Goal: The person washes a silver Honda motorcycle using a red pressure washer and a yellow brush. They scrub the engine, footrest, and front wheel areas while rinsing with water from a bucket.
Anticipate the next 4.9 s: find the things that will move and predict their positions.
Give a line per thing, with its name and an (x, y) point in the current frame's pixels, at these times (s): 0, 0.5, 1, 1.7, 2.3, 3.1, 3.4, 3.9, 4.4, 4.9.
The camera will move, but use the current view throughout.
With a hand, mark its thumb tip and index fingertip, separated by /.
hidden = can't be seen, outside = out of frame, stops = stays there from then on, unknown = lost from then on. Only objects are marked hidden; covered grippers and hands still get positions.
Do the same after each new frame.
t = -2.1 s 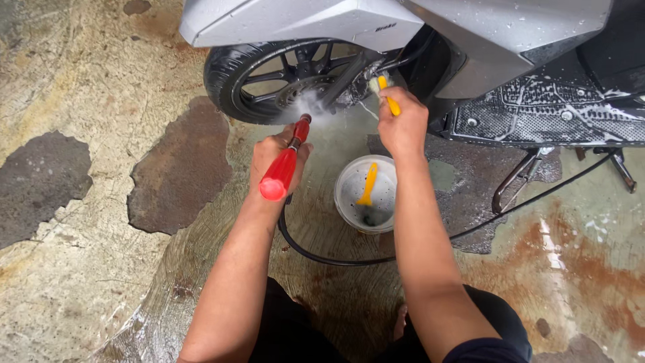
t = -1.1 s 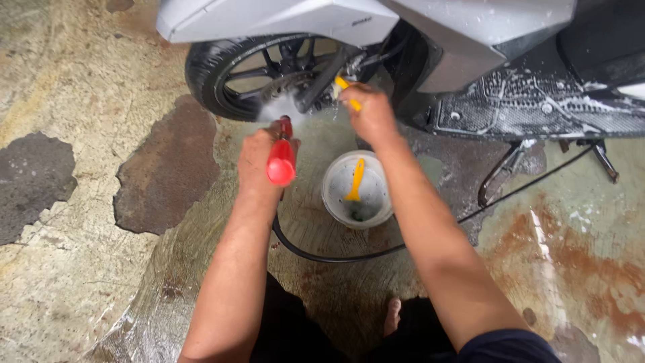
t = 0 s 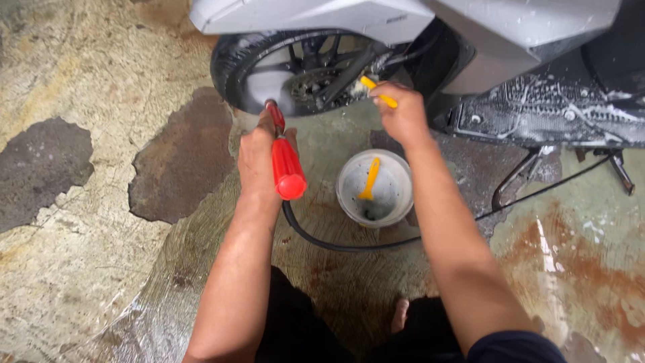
red pressure washer spray gun: (283, 151) (288, 158) (292, 155) (295, 151) (289, 149) (279, 155) (277, 156) (282, 155) (289, 153) (279, 138)
yellow-handled brush: (374, 89) (378, 106) (399, 86) (407, 64) (359, 94) (338, 94) (305, 98) (309, 108) (307, 77) (307, 103)
left hand: (292, 133)/(273, 115) (297, 138)/(275, 113) (300, 139)/(282, 122) (304, 136)/(287, 117) (300, 134)/(286, 122) (289, 142)/(277, 131) (285, 139)/(271, 129) (290, 142)/(278, 137) (296, 140)/(282, 135) (288, 122)/(275, 120)
right hand: (374, 103)/(371, 97) (388, 115)/(391, 109) (406, 94)/(405, 90) (389, 101)/(391, 90) (351, 130)/(351, 122) (338, 114)/(334, 104) (322, 121)/(306, 119) (300, 113)/(314, 118) (293, 69)/(302, 76) (298, 139)/(297, 136)

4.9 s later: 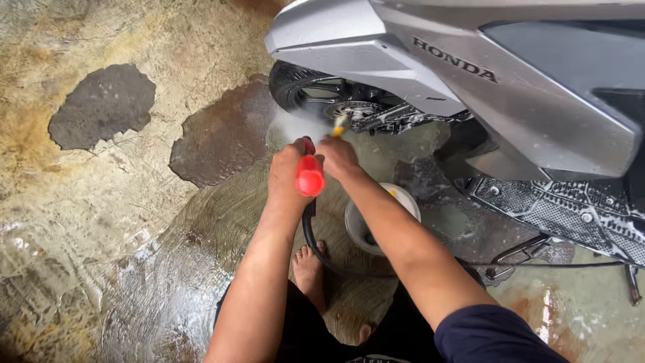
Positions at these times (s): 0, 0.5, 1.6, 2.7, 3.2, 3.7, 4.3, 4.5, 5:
red pressure washer spray gun: (308, 169) (307, 175) (318, 183) (338, 189) (340, 191) (338, 190) (348, 193) stops
yellow-handled brush: (338, 130) (346, 152) (373, 153) (447, 157) (446, 159) (443, 150) (445, 156) (439, 155) (466, 156)
left hand: (321, 159)/(311, 153) (318, 165)/(307, 160) (331, 175)/(321, 169) (352, 179)/(340, 171) (354, 181)/(340, 170) (354, 182)/(341, 172) (363, 179)/(351, 157) (365, 178)/(353, 164) (361, 180)/(348, 166)
right hand: (319, 159)/(319, 157) (347, 176)/(342, 171) (359, 165)/(364, 161) (436, 164)/(441, 157) (469, 167)/(458, 153) (461, 160)/(456, 147) (453, 152)/(449, 141) (454, 158)/(446, 148) (457, 170)/(463, 154)

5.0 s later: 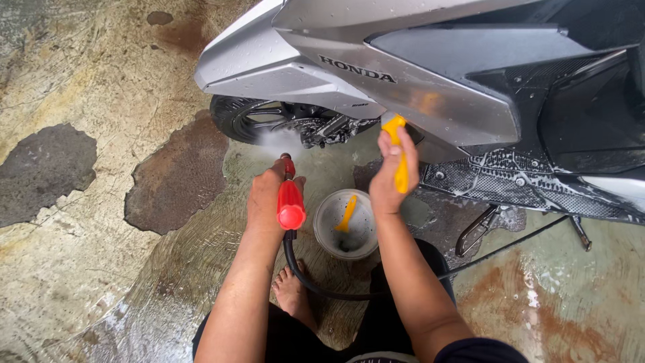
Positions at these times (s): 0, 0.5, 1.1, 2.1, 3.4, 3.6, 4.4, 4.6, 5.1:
red pressure washer spray gun: (289, 194) (296, 194) (279, 195) (242, 199) (275, 188) (276, 187) (281, 189) (282, 194) (285, 200)
yellow-handled brush: (397, 141) (394, 153) (361, 157) (239, 115) (397, 184) (392, 183) (383, 163) (388, 146) (383, 148)
left hand: (302, 182)/(288, 171) (308, 180)/(291, 164) (292, 180)/(277, 172) (252, 178)/(247, 173) (281, 175)/(280, 163) (283, 176)/(281, 166) (282, 177)/(276, 167) (285, 178)/(278, 162) (287, 185)/(279, 165)
right hand: (392, 156)/(394, 140) (392, 156)/(391, 141) (351, 179)/(350, 169) (254, 137)/(251, 127) (387, 192)/(390, 189) (375, 198)/(377, 194) (365, 176)/(371, 173) (366, 164)/(367, 153) (364, 155)/(370, 153)

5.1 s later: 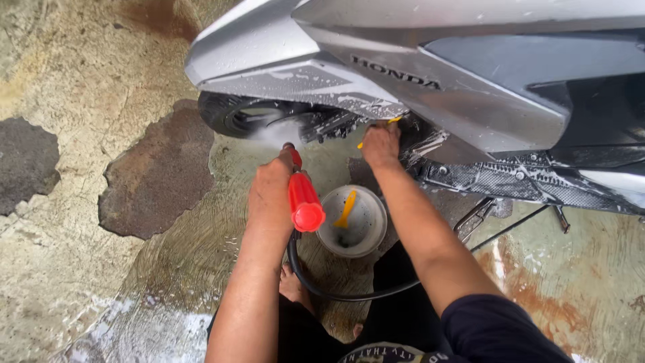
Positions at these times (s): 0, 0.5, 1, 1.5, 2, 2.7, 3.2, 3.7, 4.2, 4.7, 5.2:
red pressure washer spray gun: (300, 190) (301, 188) (299, 188) (300, 199) (318, 260) (266, 260) (273, 265) (345, 264) (334, 231) (334, 219) (335, 205)
yellow-handled brush: (382, 129) (380, 145) (409, 191) (467, 195) (396, 194) (351, 204) (347, 216) (352, 216) (356, 217) (358, 218) (363, 218)
left hand: (302, 174)/(292, 153) (304, 172)/(292, 153) (305, 173)/(296, 161) (312, 182)/(306, 167) (332, 228)/(314, 185) (298, 220)/(273, 179) (301, 227)/(263, 184) (376, 253)/(379, 207) (351, 206)/(342, 176) (340, 195)/(319, 172) (337, 193)/(312, 157)
right hand: (363, 137)/(368, 135) (353, 154)/(360, 150) (384, 193)/(389, 195) (418, 202)/(427, 207) (376, 201)/(384, 203) (345, 204)/(352, 201) (342, 215)/(346, 213) (345, 223)/(349, 216) (351, 216)/(353, 213) (350, 209)/(351, 198) (328, 240)/(352, 187)

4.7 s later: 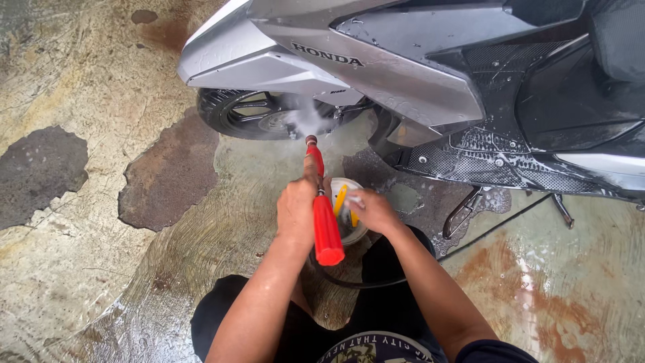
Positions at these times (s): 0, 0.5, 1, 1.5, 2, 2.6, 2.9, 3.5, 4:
red pressure washer spray gun: (321, 202) (325, 191) (351, 193) (386, 188) (385, 163) (348, 144) (314, 136) (329, 124) (319, 127)
left hand: (326, 179)/(308, 160) (327, 181)/(305, 149) (344, 206)/(337, 160) (333, 182)/(334, 158) (255, 92)/(272, 79) (202, 87)/(213, 72) (186, 84)/(200, 75) (200, 90)/(235, 78) (157, 80)/(187, 59)
right hand: (345, 202)/(347, 193) (318, 223)/(338, 172) (341, 201)/(361, 168) (374, 187)/(380, 167) (391, 166)/(373, 159) (355, 155)/(338, 141) (326, 140)/(304, 129) (339, 137)/(318, 123) (322, 113)/(301, 101)

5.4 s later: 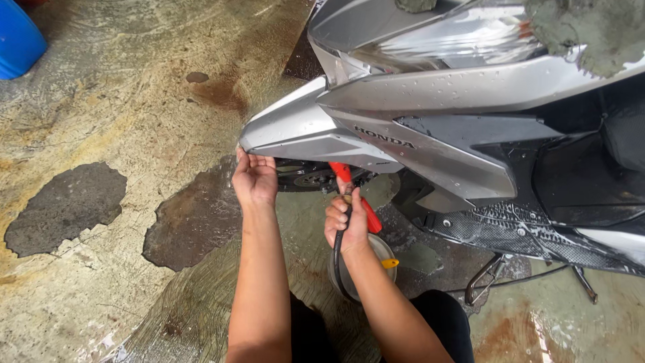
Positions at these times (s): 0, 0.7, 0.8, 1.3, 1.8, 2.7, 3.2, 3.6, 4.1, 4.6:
red pressure washer spray gun: (353, 195) (383, 210) (392, 206) (371, 213) (332, 222) (347, 203) (324, 216) (312, 215) (288, 219) (263, 234)
yellow-handled brush: (388, 263) (388, 263) (388, 263) (388, 263) (388, 263) (388, 263) (388, 263) (388, 263) (388, 263) (366, 254)
black motorcycle front wheel: (304, 174) (304, 174) (304, 174) (304, 174) (304, 174) (300, 166) (308, 151) (314, 149) (305, 148) (305, 148)
left hand: (243, 156)/(244, 148) (286, 146)/(332, 144) (287, 143)/(329, 153) (309, 161)/(317, 168) (356, 221)/(337, 208) (291, 169)/(266, 151) (285, 122)/(276, 113) (275, 128)/(271, 116) (308, 223)/(284, 207) (263, 226)/(270, 224)
right hand: (359, 189)/(342, 185) (391, 209)/(374, 197) (396, 207)/(379, 196) (361, 212)/(363, 199) (342, 219)/(344, 203) (337, 225)/(345, 212) (322, 233)/(325, 210) (317, 238)/(317, 206) (283, 241)/(297, 217) (373, 241)/(380, 247)

